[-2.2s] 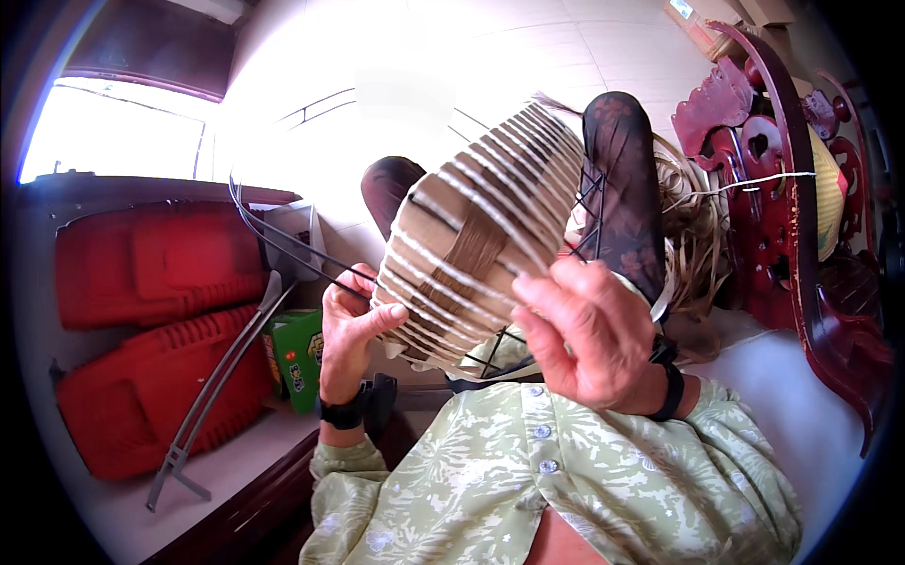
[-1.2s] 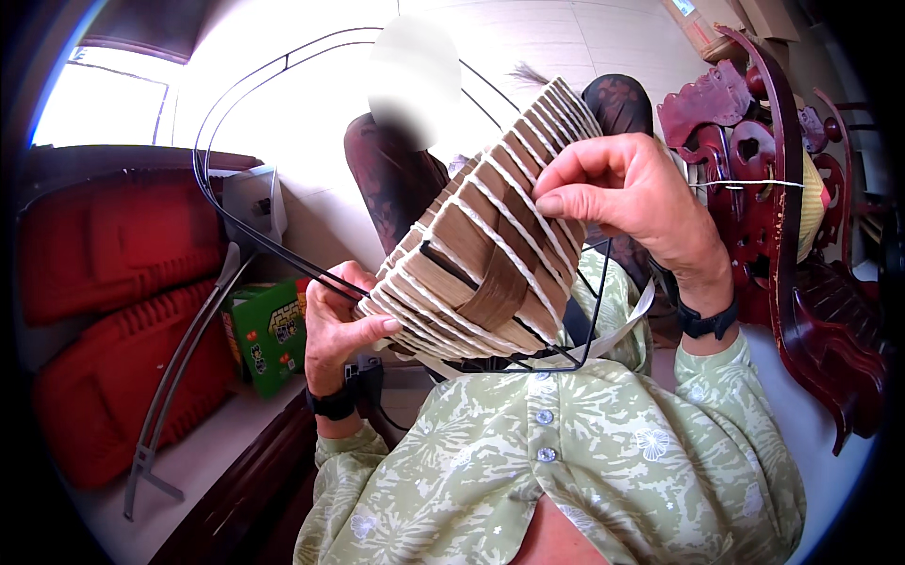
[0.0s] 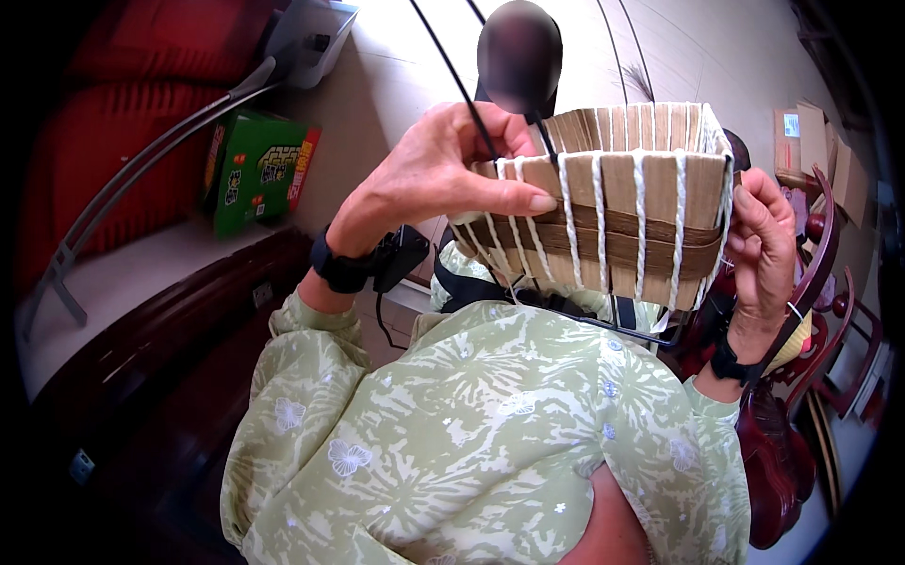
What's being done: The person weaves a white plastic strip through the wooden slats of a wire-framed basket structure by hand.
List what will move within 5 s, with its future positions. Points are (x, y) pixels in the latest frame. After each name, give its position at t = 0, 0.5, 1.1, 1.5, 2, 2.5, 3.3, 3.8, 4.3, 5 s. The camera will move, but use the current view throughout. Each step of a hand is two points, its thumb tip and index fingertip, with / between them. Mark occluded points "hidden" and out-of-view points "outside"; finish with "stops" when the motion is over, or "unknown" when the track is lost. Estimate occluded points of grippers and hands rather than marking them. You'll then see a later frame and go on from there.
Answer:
wire-framed woven basket: (608, 212) (610, 212) (605, 210) (629, 196) (633, 191) (628, 188) (635, 186) (632, 185) (632, 184) (662, 192)
left hand: (545, 214)/(521, 171) (545, 212)/(524, 175) (526, 209)/(503, 175) (498, 208)/(476, 173) (494, 209)/(474, 174) (496, 206)/(476, 170) (495, 207)/(475, 171) (496, 208)/(477, 173) (496, 206)/(476, 173) (702, 210)/(707, 164)
right hand: (741, 186)/(739, 194) (750, 192)/(745, 184) (736, 204)/(733, 204) (717, 208)/(708, 204) (710, 200)/(709, 201) (692, 216)/(696, 216) (701, 216)/(702, 217) (696, 204)/(697, 200) (704, 204)/(698, 192) (689, 212)/(685, 206)

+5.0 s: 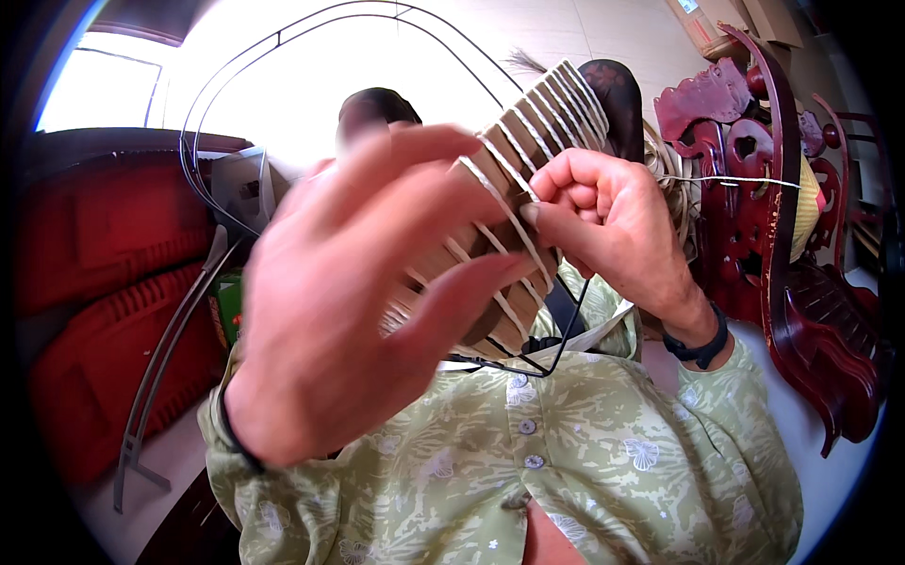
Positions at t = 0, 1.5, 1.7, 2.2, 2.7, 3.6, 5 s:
wire-framed woven basket: (495, 219) (527, 209) (524, 207) (520, 220) (495, 256) (464, 240) (522, 199)
left hand: (463, 260)/(440, 216) (503, 212)/(494, 197) (496, 216)/(493, 199) (499, 173)/(479, 174) (493, 184)/(486, 146) (371, 280)/(357, 271) (314, 287)/(307, 273)
right hand: (532, 219)/(533, 210) (561, 214)/(534, 208) (552, 216)/(526, 213) (546, 218)/(533, 220) (549, 207)/(538, 199) (596, 129)/(578, 131) (623, 115)/(602, 100)

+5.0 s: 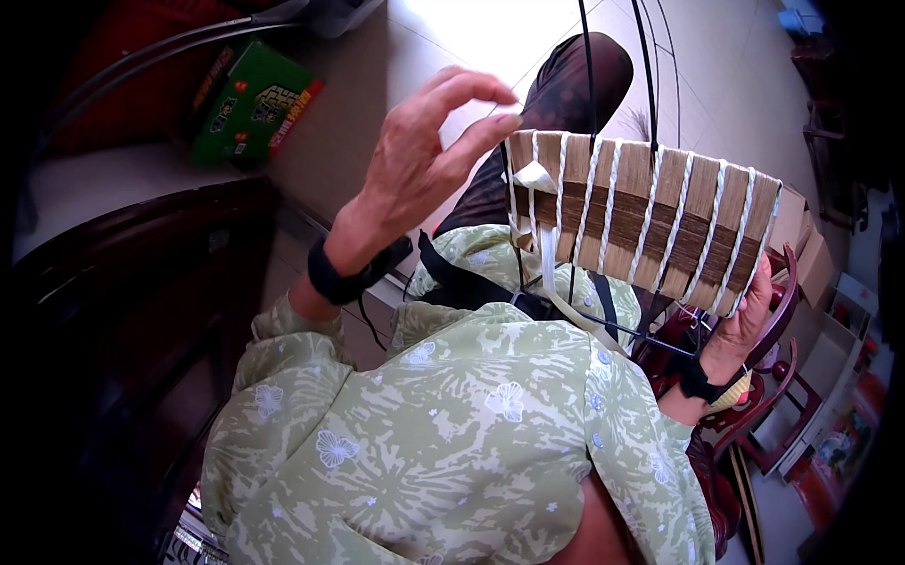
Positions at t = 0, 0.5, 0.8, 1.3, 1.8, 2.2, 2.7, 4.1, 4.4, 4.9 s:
wire-framed woven basket: (636, 223) (691, 223) (682, 232) (704, 248) (713, 255) (707, 249) (702, 243) (735, 257) (732, 263) (748, 262)
white plastic strip: (557, 299) (557, 299) (557, 299) (557, 299) (620, 321) (646, 316) (646, 316) (717, 347) (814, 211) (782, 210)
left hand: (512, 120)/(507, 101) (683, 155)/(665, 163) (728, 183)/(687, 179) (705, 187)/(666, 180) (710, 205)/(711, 184) (702, 207)/(707, 192) (687, 209)/(703, 207) (685, 256)/(715, 244) (689, 273)/(718, 263) (727, 301)/(719, 259)
right hand: (749, 248)/(740, 227) (753, 307)/(744, 282) (734, 314)/(729, 289) (763, 354)/(746, 342) (646, 351)/(667, 343) (663, 280)/(692, 286) (668, 282)/(691, 287) (725, 466)/(724, 448) (793, 357)/(786, 346) (783, 241)/(790, 224)

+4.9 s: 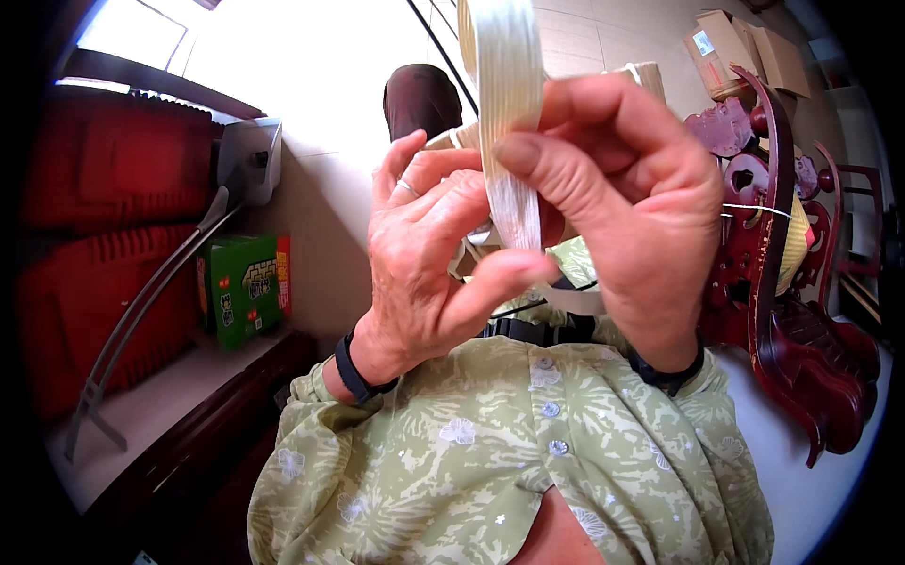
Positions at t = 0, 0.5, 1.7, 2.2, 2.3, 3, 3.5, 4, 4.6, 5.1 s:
wire-framed woven basket: (554, 177) (569, 186) (540, 195) (532, 211) (532, 211) (535, 208) (551, 202) stops
white plastic strip: (509, 99) (542, 104) (557, 242) (495, 167) (473, 139) (539, 228) (528, 242) (538, 250) (521, 274) (523, 270)
left hand: (549, 243)/(525, 203) (549, 233)/(525, 225) (470, 209)/(485, 191) (477, 153)/(484, 119) (458, 158)/(470, 116) (479, 214)/(471, 192) (473, 220)/(470, 206) (493, 228)/(477, 213) (487, 200)/(465, 205) (490, 229)/(466, 215)
right hand: (506, 141)/(518, 106) (548, 158)/(569, 127) (580, 230)/(614, 172) (548, 170)/(552, 168) (533, 145)/(536, 141) (573, 259)/(577, 249) (554, 259)/(567, 262) (565, 271)/(577, 283) (548, 292)/(566, 301) (550, 287)/(569, 299)

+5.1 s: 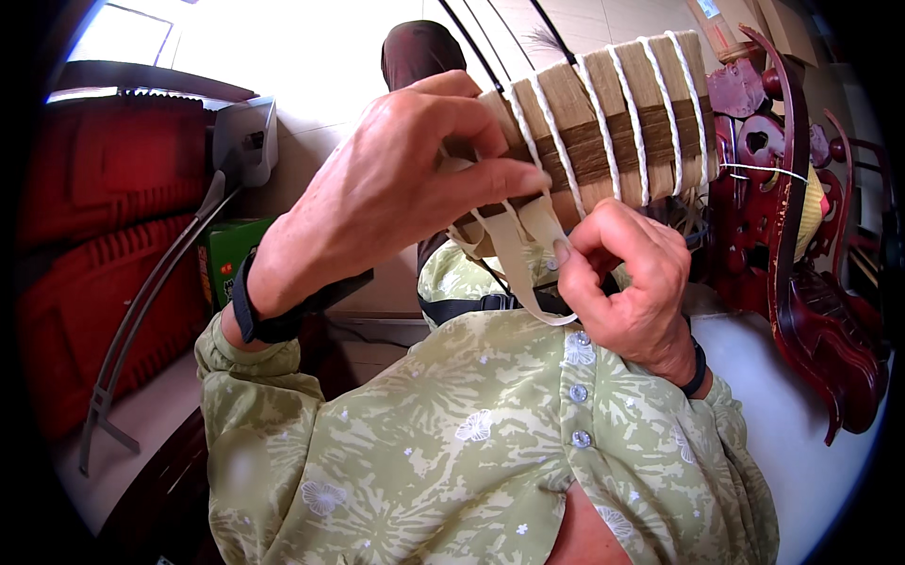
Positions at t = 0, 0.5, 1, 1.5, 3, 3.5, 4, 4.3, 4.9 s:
wire-framed woven basket: (573, 141) (583, 131) (577, 132) (580, 142) (573, 149) (572, 152) (571, 152) (566, 145) (553, 155)
white plastic strip: (544, 226) (548, 219) (526, 234) (543, 232) (546, 240) (535, 242) (533, 229) (527, 232) (501, 151)
left hand: (504, 180)/(476, 167) (532, 162)/(498, 163) (526, 165)/(498, 164) (522, 180)/(501, 178) (510, 169)/(485, 157) (512, 175)/(484, 165) (492, 172)/(472, 166) (479, 181)/(466, 170) (493, 139)/(473, 129)
right hand: (575, 245)/(597, 257) (573, 232)/(598, 253) (549, 197)/(575, 221) (563, 236)/(583, 261) (574, 251)/(593, 253) (559, 272)/(571, 270) (550, 246)/(569, 262) (551, 262)/(573, 264) (572, 218)/(584, 220)

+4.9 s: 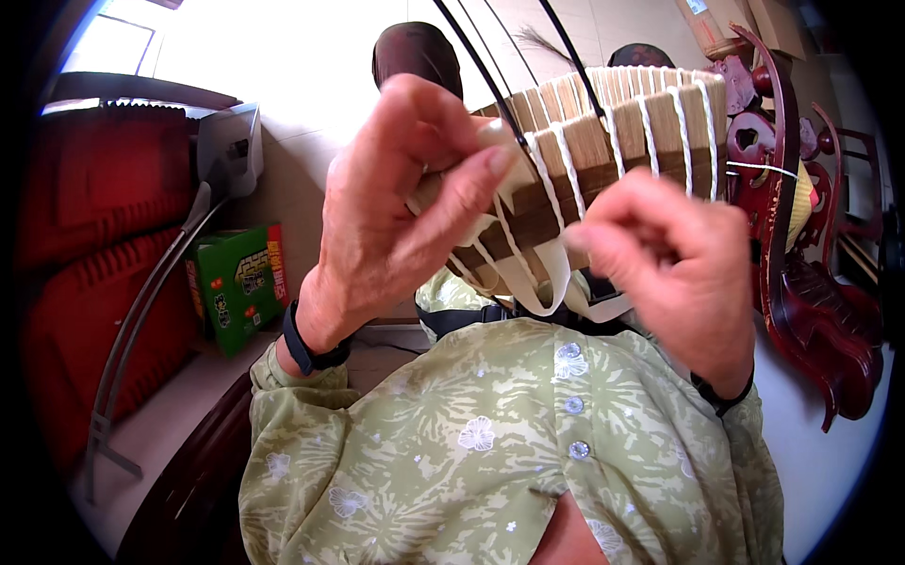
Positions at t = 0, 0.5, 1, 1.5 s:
wire-framed woven basket: (573, 177) (557, 190) (547, 192) (564, 177)
white plastic strip: (516, 169) (492, 146) (477, 115) (462, 95)
left hand: (508, 157)/(487, 145) (462, 99)/(457, 101) (439, 19)/(436, 30) (501, 157)/(501, 156)
right hand: (585, 235)/(596, 237) (587, 113)/(564, 32) (585, 126)/(576, 52) (621, 100)/(609, 48)

